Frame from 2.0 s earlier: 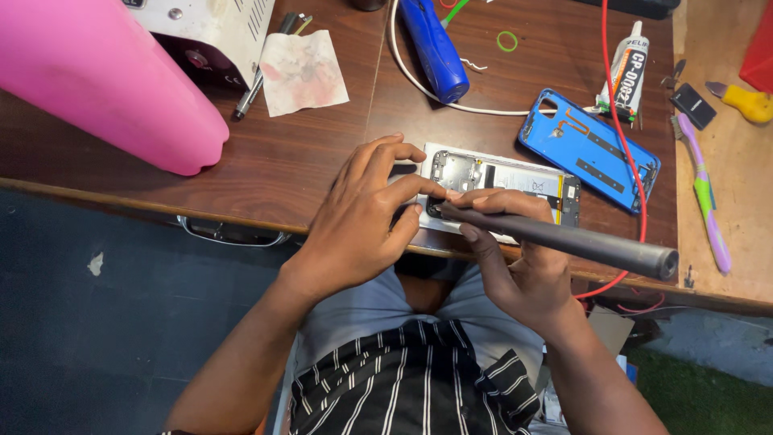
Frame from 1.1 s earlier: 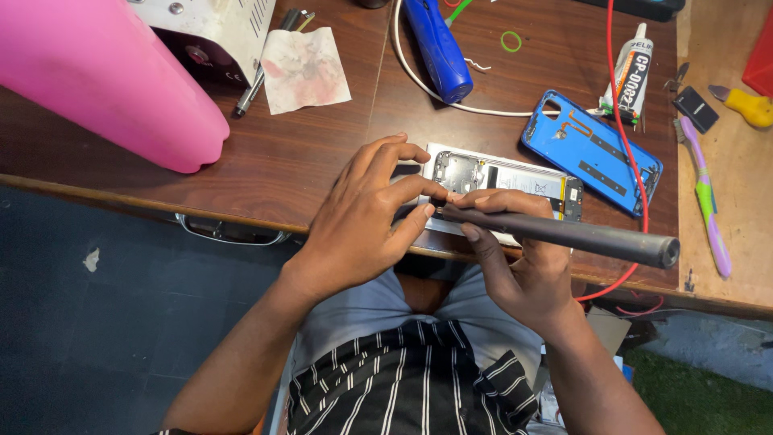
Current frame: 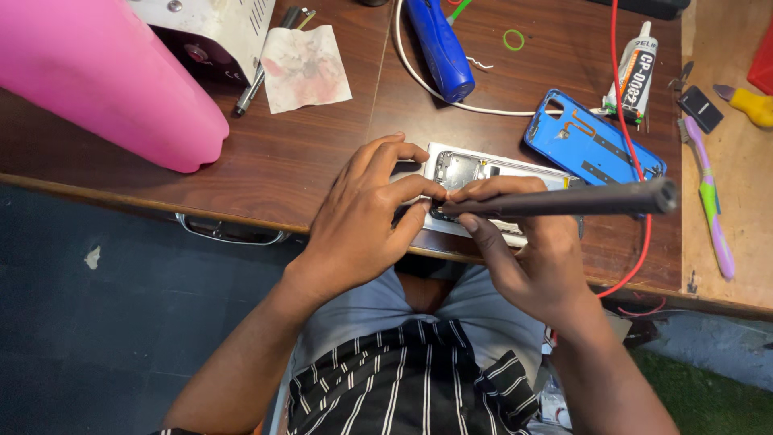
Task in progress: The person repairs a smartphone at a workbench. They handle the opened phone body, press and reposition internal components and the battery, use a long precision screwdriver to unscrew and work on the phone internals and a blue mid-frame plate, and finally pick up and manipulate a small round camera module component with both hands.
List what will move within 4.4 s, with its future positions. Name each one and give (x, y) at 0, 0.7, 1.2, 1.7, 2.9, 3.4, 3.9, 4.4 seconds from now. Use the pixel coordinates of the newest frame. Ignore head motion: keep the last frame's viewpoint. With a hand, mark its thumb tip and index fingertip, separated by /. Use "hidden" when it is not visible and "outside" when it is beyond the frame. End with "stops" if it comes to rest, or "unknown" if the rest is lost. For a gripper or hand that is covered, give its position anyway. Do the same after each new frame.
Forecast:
long silver precision screwdriver: (556, 203) (522, 153) (511, 159) (746, 138) (623, 169) (622, 175) (634, 182) (640, 186)
left hand: (423, 207)/(436, 197) (402, 206)/(432, 192) (406, 205)/(432, 191) (416, 211)/(437, 200) (466, 209)/(463, 185) (463, 205)/(457, 192) stops
right hand: (465, 216)/(475, 196) (455, 209)/(456, 178) (452, 212)/(451, 183) (655, 140)/(690, 127) (551, 182)/(569, 160) (541, 189)/(562, 166) (532, 194)/(560, 175) (533, 197)/(563, 178)

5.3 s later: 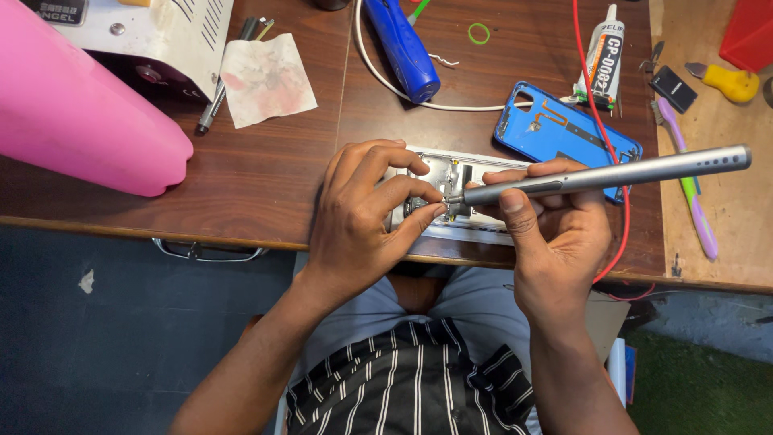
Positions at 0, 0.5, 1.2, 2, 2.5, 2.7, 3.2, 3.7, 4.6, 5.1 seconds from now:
long silver precision screwdriver: (598, 179) (622, 181) (577, 171) (612, 174) (611, 183) (614, 184) (618, 188) (595, 175) (544, 141) (546, 142)
left hand: (438, 209)/(427, 200) (453, 230)/(428, 185) (422, 210)/(427, 198) (440, 214)/(436, 201) (435, 213)/(433, 208) (434, 211)/(431, 207) (441, 227)/(435, 192) (418, 211)/(438, 195) stops
right hand: (508, 193)/(531, 169) (509, 193)/(538, 171) (482, 196)/(504, 168) (511, 194)/(534, 175) (498, 202)/(529, 180) (499, 203)/(531, 174) (497, 203)/(529, 181) (490, 196)/(516, 170) (468, 193)/(478, 161) (467, 194)/(477, 159)

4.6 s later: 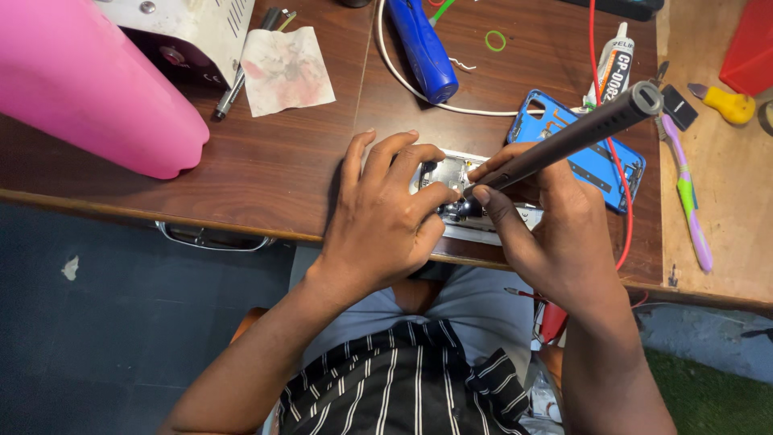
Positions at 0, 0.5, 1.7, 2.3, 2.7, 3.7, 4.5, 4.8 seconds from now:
long silver precision screwdriver: (560, 146) (562, 147) (681, 209) (758, 192) (745, 186) (628, 186) (632, 201) (652, 185)
left hand: (434, 212)/(449, 195) (434, 211)/(447, 195) (440, 232)/(448, 223) (425, 244)/(444, 226) (426, 216)/(448, 203) (476, 212)/(469, 203) (482, 225)/(478, 196) (413, 177)/(423, 151)
right hand: (481, 193)/(494, 162) (481, 194)/(494, 161) (610, 207)/(634, 195) (663, 179)/(699, 169) (640, 176)/(672, 165) (559, 198)/(576, 174) (546, 211)/(570, 189) (549, 188)/(579, 174)

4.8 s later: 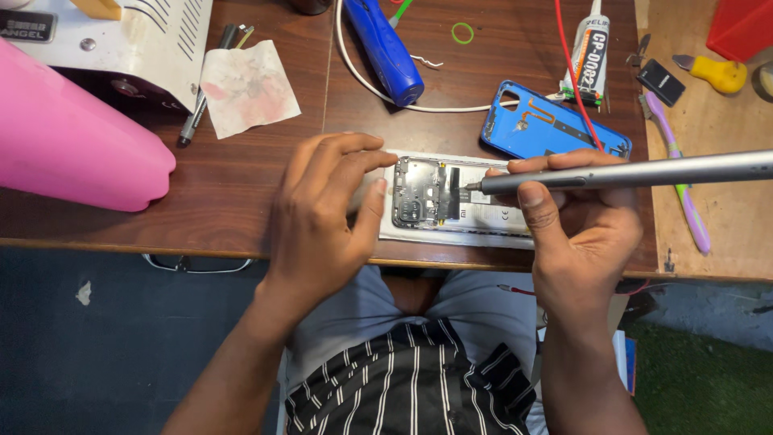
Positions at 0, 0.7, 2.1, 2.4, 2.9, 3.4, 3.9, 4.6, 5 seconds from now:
long silver precision screwdriver: (628, 175) (559, 165) (475, 115) (471, 119) (518, 167) (748, 197) (768, 190) (744, 173) outside
left hand: (383, 185)/(390, 159) (359, 195)/(380, 197) (370, 193)/(384, 200) (370, 194)/(384, 199) (364, 205)/(381, 199) (372, 190)/(378, 163) (382, 196)/(388, 150) (383, 208)/(392, 163) (384, 210)/(393, 163)
right hand: (524, 185)/(553, 169) (454, 192)/(477, 162) (412, 185)/(416, 152) (412, 186)/(412, 156) (443, 195)/(454, 166) (640, 178)/(668, 170) (654, 180)/(683, 167) (651, 165)/(677, 152) (691, 158)/(721, 151)

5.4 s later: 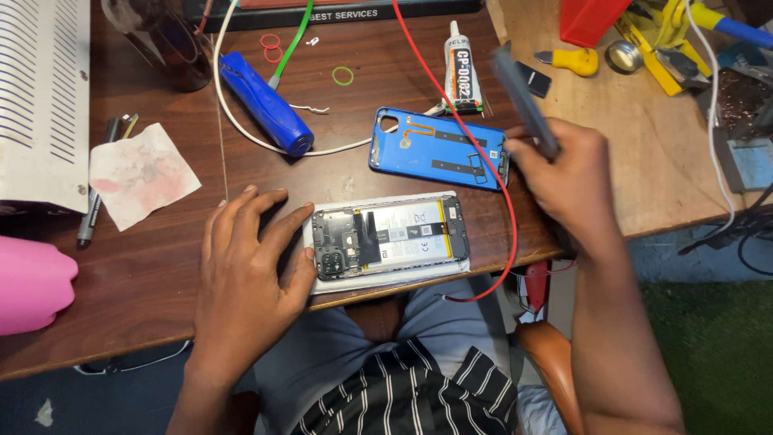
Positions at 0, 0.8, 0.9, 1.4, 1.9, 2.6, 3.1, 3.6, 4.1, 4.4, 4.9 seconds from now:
long silver precision screwdriver: (531, 118) (525, 111) (621, 104) (658, 160) (403, 162) (396, 155) (649, 131) (615, 152) (597, 157) (572, 139) (594, 170)
right hand: (520, 143)/(523, 137) (534, 132)/(541, 121) (603, 133)/(612, 128) (605, 155)/(610, 151) (430, 171)/(419, 161) (418, 166)/(424, 151) (632, 153)/(651, 149) (603, 167)/(616, 150) (589, 169)/(600, 148) (546, 150)/(555, 117) (504, 117)/(501, 111)

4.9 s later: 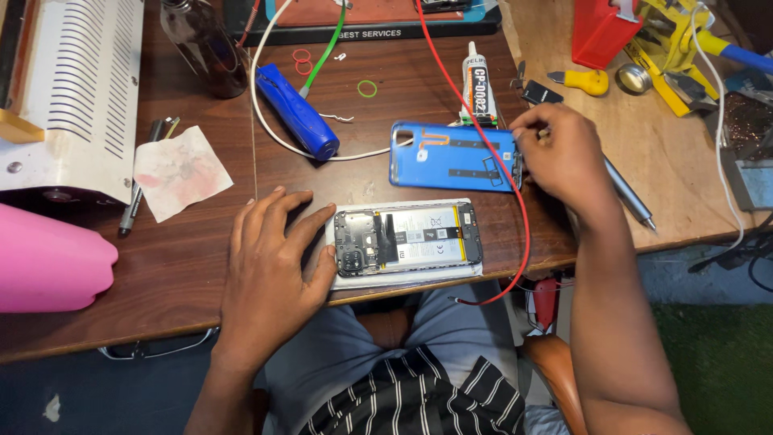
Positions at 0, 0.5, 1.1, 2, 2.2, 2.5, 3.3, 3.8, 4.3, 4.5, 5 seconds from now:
blue phone back cover: (457, 156) (464, 129) (465, 139) (471, 140) (473, 136) (473, 133) (624, 90) (386, 199) (254, 239) (251, 224) (248, 201)
left hand: (328, 250)/(328, 209) (328, 250)/(327, 209) (328, 250)/(327, 208) (329, 250)/(328, 209) (329, 250)/(328, 209) (329, 249)/(330, 207) (331, 248)/(329, 206) (313, 267)/(284, 211) (232, 259)/(209, 220) (228, 238)/(203, 205) (210, 214)/(195, 198)
right hand: (520, 131)/(517, 125) (534, 123)/(538, 99) (534, 167)/(522, 142) (543, 157)/(532, 143) (544, 155)/(536, 141) (546, 155)/(534, 140) (644, 160)/(661, 145) (433, 275)/(434, 241) (530, 155)/(526, 145) (545, 104)/(541, 101) outside

